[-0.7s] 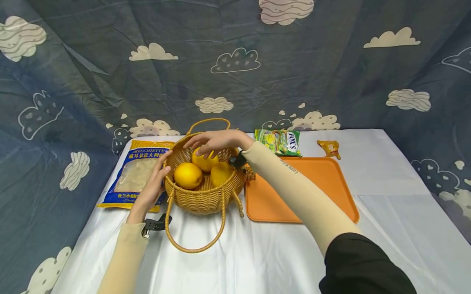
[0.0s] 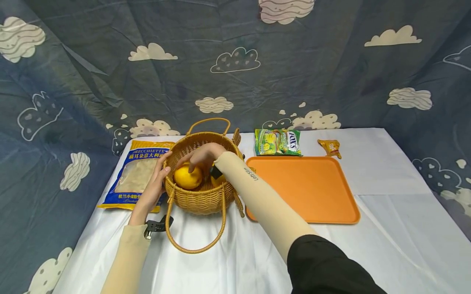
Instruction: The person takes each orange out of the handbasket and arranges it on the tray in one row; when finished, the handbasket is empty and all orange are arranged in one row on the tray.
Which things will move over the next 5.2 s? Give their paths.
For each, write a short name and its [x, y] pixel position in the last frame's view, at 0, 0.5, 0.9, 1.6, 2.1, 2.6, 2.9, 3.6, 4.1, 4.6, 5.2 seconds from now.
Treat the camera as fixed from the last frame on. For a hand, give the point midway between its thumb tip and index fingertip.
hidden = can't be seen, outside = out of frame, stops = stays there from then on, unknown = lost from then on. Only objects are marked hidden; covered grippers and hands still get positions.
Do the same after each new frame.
orange: [188, 176] [189, 177] [190, 175] [236, 144] [273, 170] [271, 179] [272, 179] [314, 183] stops
right hand: [190, 169] [190, 175] [191, 171] [242, 135] [278, 163] [276, 173] [278, 171] [280, 157] [241, 138] [204, 147] [191, 165]

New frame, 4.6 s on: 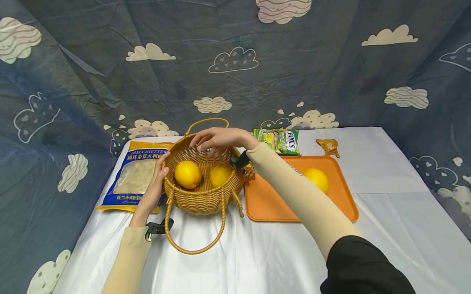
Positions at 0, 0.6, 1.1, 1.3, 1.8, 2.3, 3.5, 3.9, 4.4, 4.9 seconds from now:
orange: [315, 182] [315, 182] [315, 182] [315, 182] [315, 182] [315, 182] [315, 182] [315, 182] [310, 178] [300, 173]
orange: [188, 174] [188, 174] [189, 175] [190, 171] [205, 149] [259, 146] [272, 176] stops
right hand: [203, 147] [189, 166] [188, 171] [189, 166] [208, 143] [265, 139] [274, 169] [302, 162] [311, 172] [301, 167]

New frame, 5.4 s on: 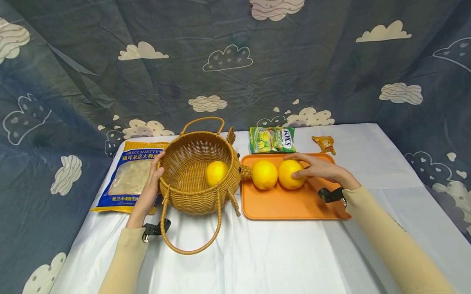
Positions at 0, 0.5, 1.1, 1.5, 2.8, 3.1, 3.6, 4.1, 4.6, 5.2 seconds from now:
orange: [216, 173] [216, 173] [216, 173] [216, 173] [209, 172] [210, 172] [209, 172] [201, 160] [227, 140] [306, 148]
right hand: [294, 167] [294, 165] [276, 143] [221, 138] [203, 166] [208, 172] [207, 176] [198, 157] [231, 132] [311, 141]

